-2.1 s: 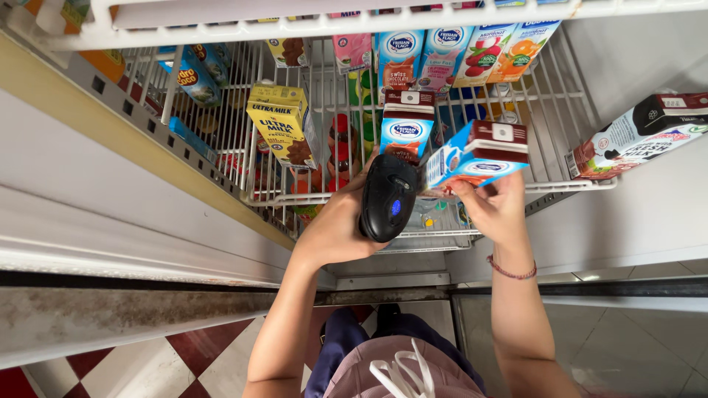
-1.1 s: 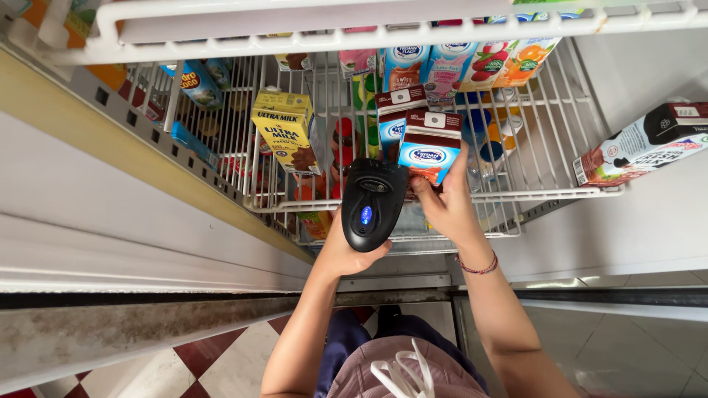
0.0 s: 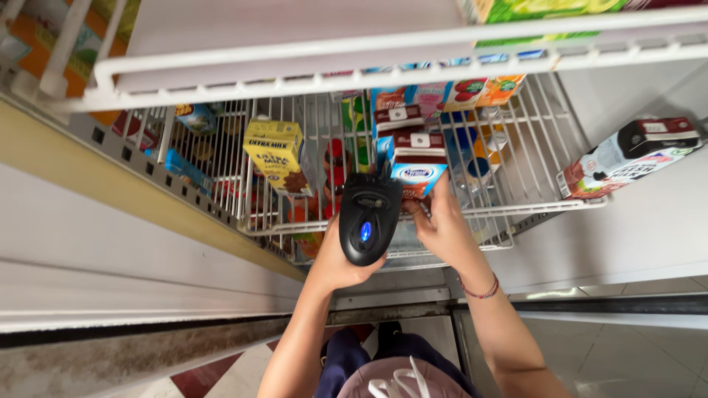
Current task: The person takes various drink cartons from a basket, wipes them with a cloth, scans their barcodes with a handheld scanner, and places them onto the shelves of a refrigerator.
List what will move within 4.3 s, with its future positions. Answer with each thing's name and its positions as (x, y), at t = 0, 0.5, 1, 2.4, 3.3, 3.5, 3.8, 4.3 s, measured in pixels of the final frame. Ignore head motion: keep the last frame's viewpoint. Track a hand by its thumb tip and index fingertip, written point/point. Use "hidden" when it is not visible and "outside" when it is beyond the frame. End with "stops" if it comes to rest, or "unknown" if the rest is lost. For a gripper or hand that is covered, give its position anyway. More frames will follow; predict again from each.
blue Frisian Flag chocolate milk carton: (418, 166) (391, 177) (386, 177) (497, 113) hidden hidden hidden hidden
black handheld barcode scanner: (370, 218) (354, 235) (350, 234) (516, 298) outside outside outside outside
left hand: (383, 251)/(377, 213) (369, 266)/(362, 231) (360, 267)/(356, 225) (546, 333)/(524, 294) outside outside outside outside
right hand: (407, 202)/(423, 157) (395, 215)/(399, 177) (389, 212)/(387, 183) (609, 315)/(650, 297) outside outside outside outside

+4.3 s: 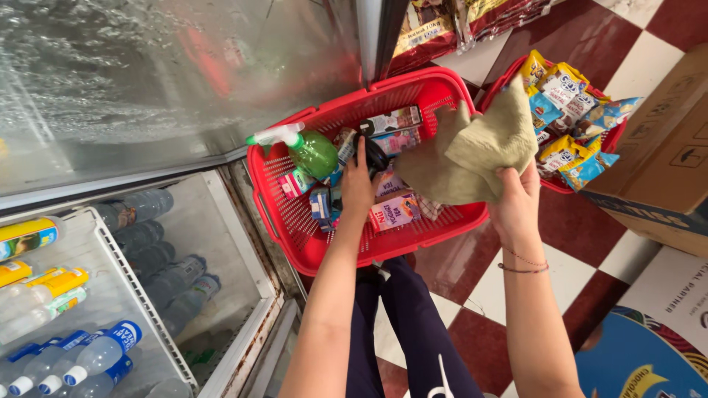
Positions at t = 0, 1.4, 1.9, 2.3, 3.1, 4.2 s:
black handheld barcode scanner: (373, 153) (341, 171) stops
olive green cloth: (476, 149) (311, 217) (306, 233) (307, 275) hidden hidden
pink and purple Nu Yogurt Tea carton: (395, 211) (395, 211) (386, 193) (361, 264) hidden outside
left hand: (379, 179)/(359, 137) (303, 214)/(295, 200) (296, 236)/(292, 223) (333, 297)/(299, 248) unknown
right hand: (499, 169)/(508, 133) (375, 214)/(360, 203) (396, 200)/(395, 188) (362, 277)/(355, 234) (466, 374)/(391, 296) outside/(256, 350)

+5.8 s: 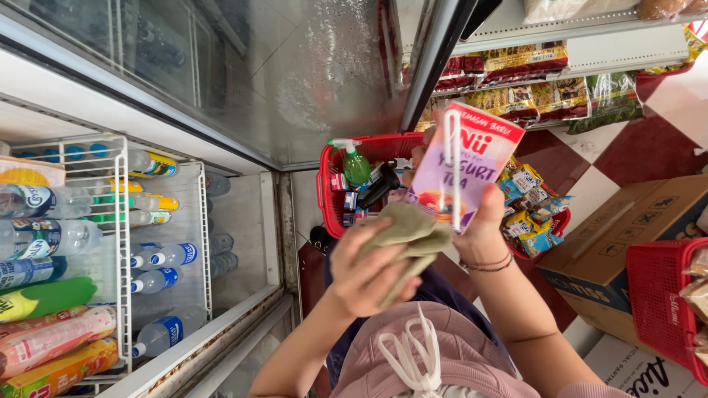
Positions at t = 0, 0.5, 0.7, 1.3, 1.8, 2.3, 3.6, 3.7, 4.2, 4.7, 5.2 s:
olive green cloth: (407, 241) (409, 202) (393, 221) (400, 233) (406, 186) (379, 188) stops
pink and purple Nu Yogurt Tea carton: (461, 166) (469, 178) (461, 185) (476, 202) (501, 209) (494, 214) (469, 198) (466, 197) (428, 269) (467, 203) (450, 191)
red and white checkered cloth: (439, 197) (439, 197) (439, 197) (439, 197) (439, 197) (439, 197) (467, 222) (469, 250) (467, 223) (434, 230) (442, 255)
left hand: (426, 275)/(411, 249) (416, 233)/(412, 189) (435, 258)/(396, 199) (420, 228)/(415, 208) (418, 193)/(415, 174) (437, 212)/(433, 181) (451, 244)/(452, 209) (452, 263)/(455, 226) (451, 231)/(452, 190) (438, 241)/(427, 207) (434, 259)/(429, 233)
right hand: (508, 185)/(435, 130) (487, 193)/(447, 121) (478, 205)/(460, 119) (429, 220)/(468, 166) (528, 207)/(501, 189) (511, 215)/(497, 199) (456, 219)/(448, 189) (496, 200)/(441, 191) (430, 244)/(422, 212) (466, 220)/(445, 192) (459, 198)/(456, 167)

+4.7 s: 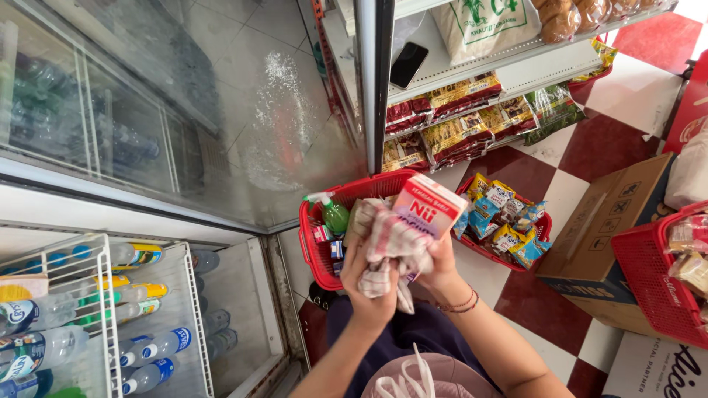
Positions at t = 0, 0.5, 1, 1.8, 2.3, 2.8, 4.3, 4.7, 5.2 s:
black handheld barcode scanner: hidden hidden hidden hidden hidden hidden (365, 255) (347, 293) outside
pink and purple Nu Yogurt Tea carton: (426, 216) (405, 208) (408, 282) (438, 223) (432, 214) (435, 220) (415, 213) (380, 215) (266, 337)
red and white checkered cloth: (387, 245) (400, 268) (388, 231) (384, 252) (366, 236) (399, 229) (388, 221) hidden hidden
left hand: (398, 257)/(380, 226) (400, 276)/(388, 250) (392, 243)/(376, 211) (405, 263)/(392, 241) (375, 240)/(362, 232) (406, 240)/(386, 219) (370, 289)/(365, 282) (365, 329)/(354, 316) outside
right hand: (427, 232)/(406, 210) (412, 212)/(408, 185) (421, 260)/(397, 211) (407, 252)/(422, 192) (427, 212)/(446, 198) (429, 217)/(445, 207) (409, 213)/(424, 192) (374, 218)/(391, 190) (278, 337)/(254, 299)

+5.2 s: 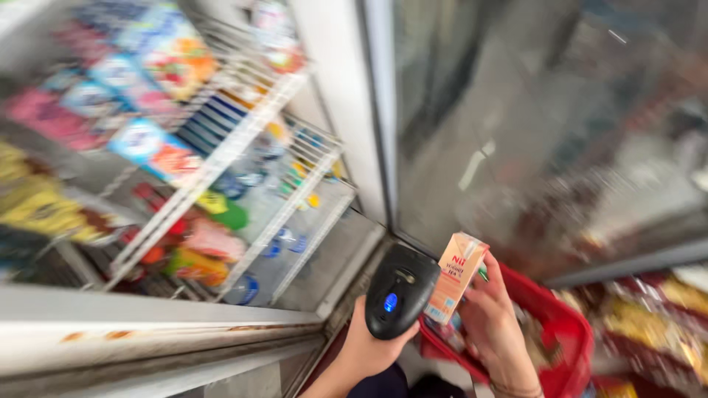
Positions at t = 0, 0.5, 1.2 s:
black handheld barcode scanner: (398, 291) (183, 320) outside
pink and purple Nu Yogurt Tea carton: (456, 277) (256, 247) outside
left hand: (412, 319)/(393, 293) (214, 343)/(189, 318) outside
right hand: (470, 288)/(469, 247) (247, 273)/(260, 234) outside

